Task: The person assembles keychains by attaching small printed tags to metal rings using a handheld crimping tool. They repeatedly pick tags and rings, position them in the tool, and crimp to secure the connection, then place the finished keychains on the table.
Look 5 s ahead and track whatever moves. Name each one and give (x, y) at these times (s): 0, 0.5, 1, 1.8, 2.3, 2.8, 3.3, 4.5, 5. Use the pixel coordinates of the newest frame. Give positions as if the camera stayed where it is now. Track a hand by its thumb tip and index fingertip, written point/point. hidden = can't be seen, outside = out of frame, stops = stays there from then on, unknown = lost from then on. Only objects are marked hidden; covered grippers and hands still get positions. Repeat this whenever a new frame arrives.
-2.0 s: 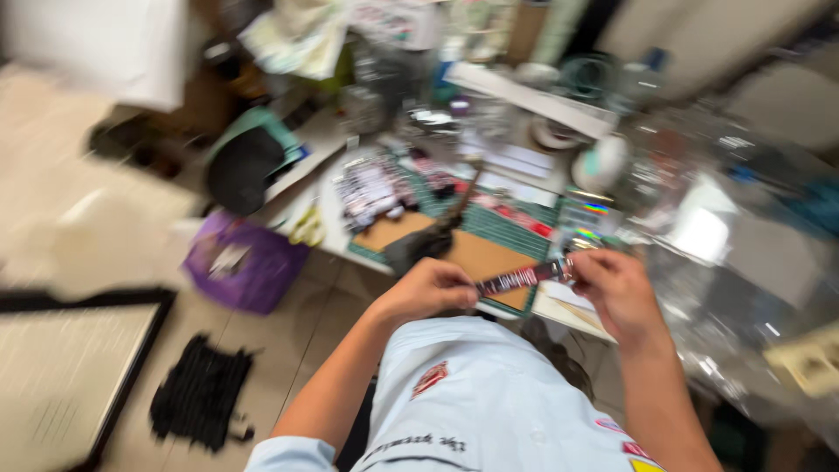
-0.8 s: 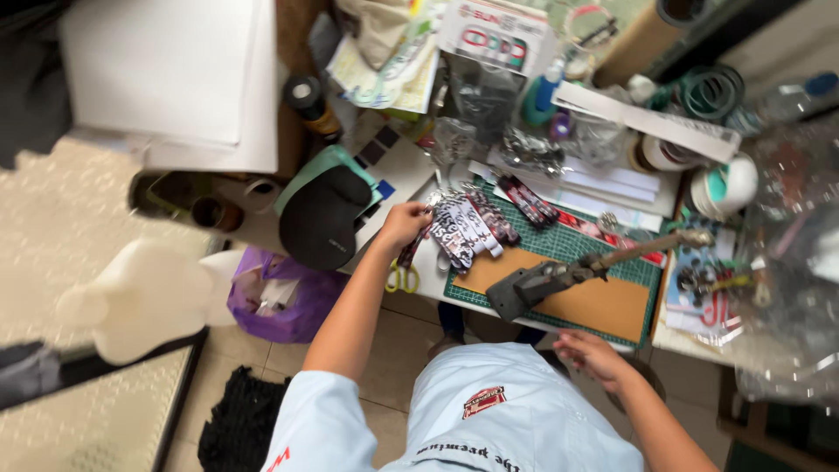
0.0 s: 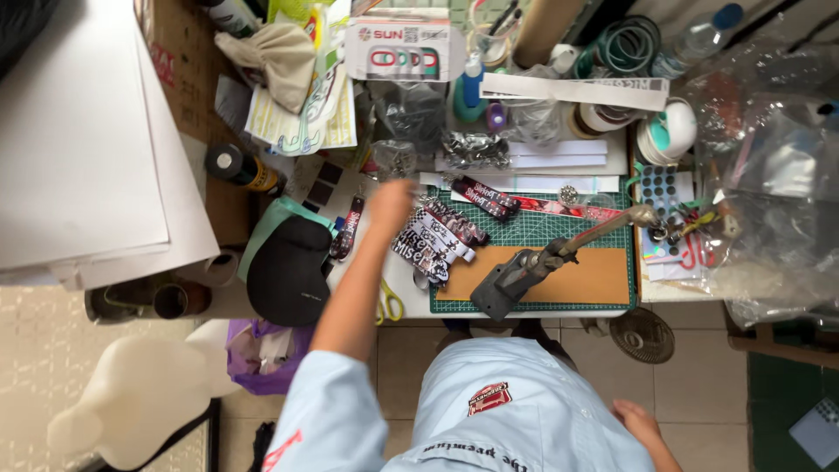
dark printed strap keychain: (481, 201) (486, 209) (614, 308) (771, 299) (805, 300) (807, 296) (789, 265) (761, 277) (747, 274)
left hand: (408, 192)/(413, 186) (451, 183)/(456, 177) (548, 311)/(562, 301) (575, 199)/(569, 205) (575, 199)/(569, 203) (573, 200)/(567, 203) (579, 200)/(573, 204) (569, 209)/(564, 209) (567, 214)/(559, 212)
right hand: (606, 385)/(600, 385) (581, 305)/(576, 294) (593, 318)/(600, 278) (737, 274)/(729, 257) (774, 262)/(756, 257) (770, 263)/(762, 250) (772, 260)/(767, 254) (745, 255)/(739, 252) (734, 255)/(727, 250)

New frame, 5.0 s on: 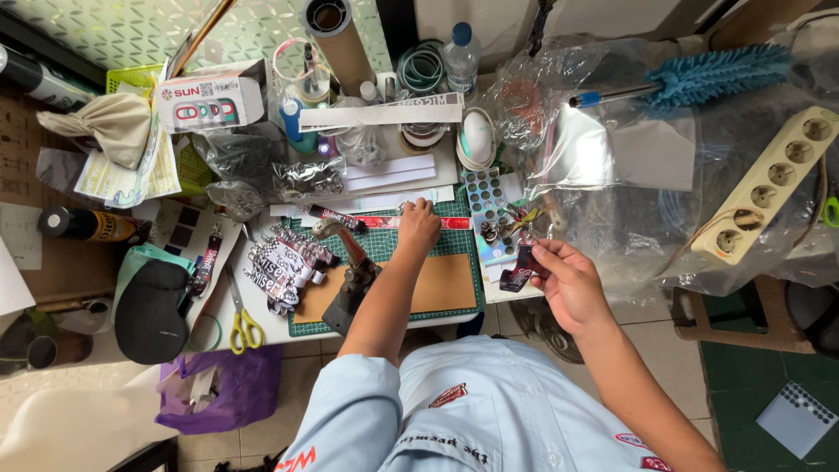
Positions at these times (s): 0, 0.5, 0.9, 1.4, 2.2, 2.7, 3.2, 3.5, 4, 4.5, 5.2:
dark printed strap keychain: (518, 269) (523, 264) (521, 260) (519, 260) (521, 259) (483, 234) (470, 245) (469, 261) (465, 254) stops
left hand: (435, 226)/(431, 225) (436, 226)/(430, 225) (433, 225)/(428, 225) (421, 216)/(422, 219) (426, 227)/(424, 231) (453, 240)/(452, 232) (462, 249)/(462, 239) (463, 248)/(459, 240) (461, 254)/(462, 243) (450, 253)/(450, 246) (454, 249)/(451, 242)
right hand: (543, 250)/(538, 245) (545, 247)/(542, 245) (542, 245)/(537, 240) (541, 244)/(538, 240) (545, 242)/(541, 239) (498, 230)/(496, 222) (479, 243)/(478, 229) (480, 249)/(479, 235) (480, 245)/(478, 232) (468, 252)/(465, 239) (468, 246)/(465, 235)

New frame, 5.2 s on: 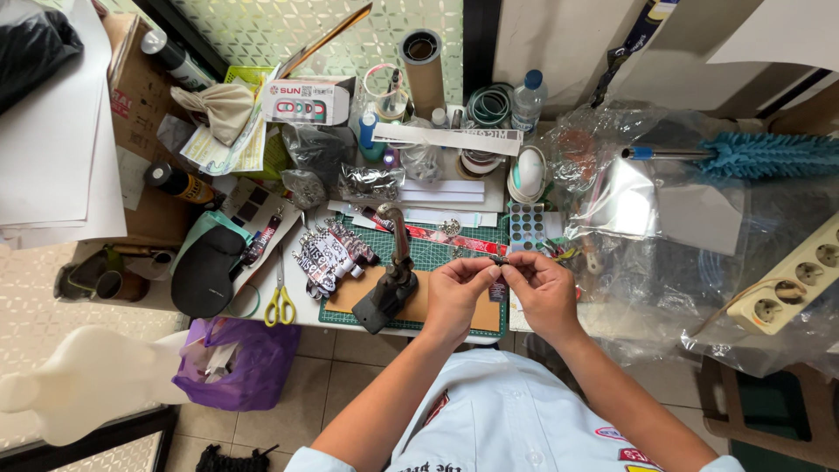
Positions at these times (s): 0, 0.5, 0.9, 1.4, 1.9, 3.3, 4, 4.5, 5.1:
dark printed strap keychain: (498, 277) (508, 278) (503, 277) (524, 312) (529, 351) (544, 314) (560, 313) (553, 285) (540, 320)
left hand: (494, 270)/(492, 264) (492, 270)/(492, 266) (499, 272)/(493, 267) (502, 316)/(511, 308) (514, 342)/(518, 344) (453, 235)/(455, 237) (455, 227)/(457, 230) (544, 266)/(557, 259) (529, 313)/(543, 303)
right hand: (507, 270)/(505, 260) (511, 274)/(511, 263) (511, 279)/(512, 269) (528, 315)/(536, 302) (536, 350)/(540, 347) (567, 319)/(567, 309) (591, 322)/(589, 308) (571, 291)/(573, 279) (549, 319)/(554, 307)

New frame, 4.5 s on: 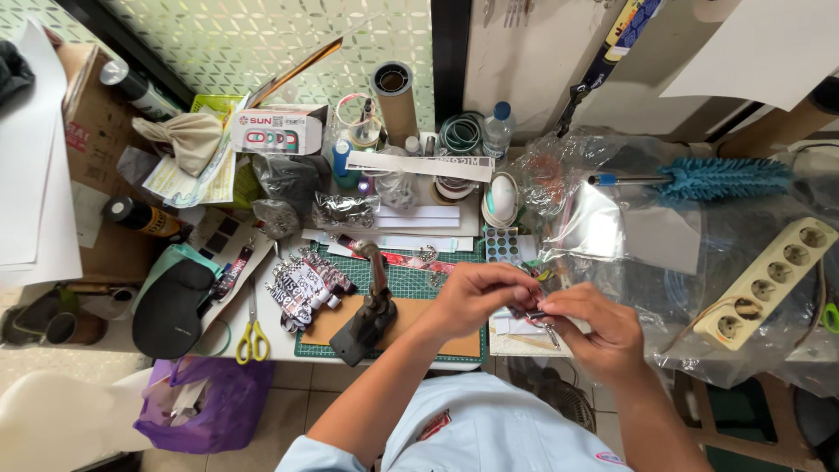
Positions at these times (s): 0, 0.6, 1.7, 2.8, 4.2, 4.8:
dark printed strap keychain: (530, 312) (519, 350) (525, 366) (471, 328) (406, 295) (392, 318)
left hand: (520, 293)/(532, 286) (508, 344)/(521, 333) (513, 361)/(533, 341) (471, 343)/(468, 331) (391, 282)/(394, 275) (370, 305)/(370, 299)
right hand: (547, 318)/(549, 307) (528, 349)/(532, 338) (534, 360)/(536, 353) (497, 337)/(477, 308) (409, 290)/(416, 284) (389, 312)/(392, 309)

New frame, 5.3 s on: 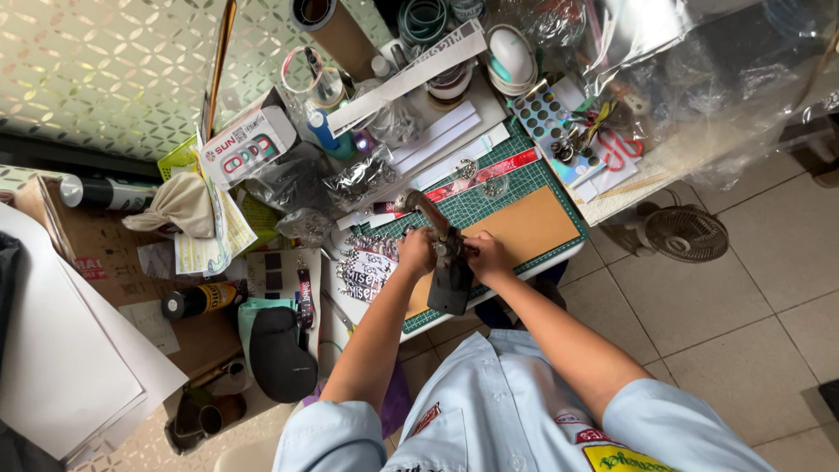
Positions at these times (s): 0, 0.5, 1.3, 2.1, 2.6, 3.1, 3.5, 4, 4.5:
dark printed strap keychain: (461, 246) (433, 242) (454, 250) (430, 245) (431, 246) (429, 241) (477, 234) (551, 227) (561, 267)
left hand: (433, 245)/(439, 229) (395, 137)/(401, 156) (415, 294)/(404, 256) (424, 317)/(413, 288) (437, 319)/(429, 331) (448, 309)/(435, 304) (436, 238)/(435, 232) (560, 257)/(551, 220) (549, 219)/(567, 213)
right hand: (460, 247)/(458, 238) (452, 255)/(453, 236) (447, 257)/(445, 239) (453, 263)/(455, 243) (464, 266)/(466, 254) (466, 256)/(476, 250) (473, 233)/(475, 218) (572, 222)/(553, 203) (570, 185)/(569, 199)

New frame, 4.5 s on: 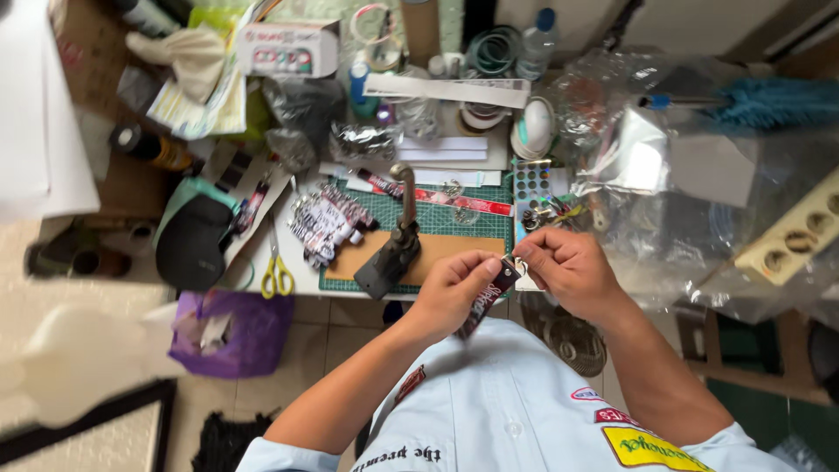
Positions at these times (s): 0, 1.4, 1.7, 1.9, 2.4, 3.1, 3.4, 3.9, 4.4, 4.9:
dark printed strap keychain: (486, 298) (245, 204) (254, 205) (259, 211) stops
dark printed strap keychain: (381, 182) (381, 182) (381, 182) (381, 182) (394, 187) (415, 249) (511, 279) (552, 307) (573, 294) (572, 290)
left hand: (497, 264)/(511, 268) (261, 217)/(262, 216) (270, 225)/(261, 228) (286, 232)/(280, 231) (411, 194)/(420, 183) (430, 298)/(441, 286) (511, 326)/(529, 305) (463, 221)/(462, 224) (469, 207)/(468, 213) (459, 205)/(456, 210)
right hand: (525, 250)/(518, 260) (281, 168)/(285, 146) (335, 252)/(339, 244) (418, 282)/(416, 281) (509, 325)/(507, 321) (488, 253)/(445, 279) (514, 253)/(495, 242) (563, 260)/(539, 257) (594, 262)/(550, 257) (588, 266)/(561, 256)

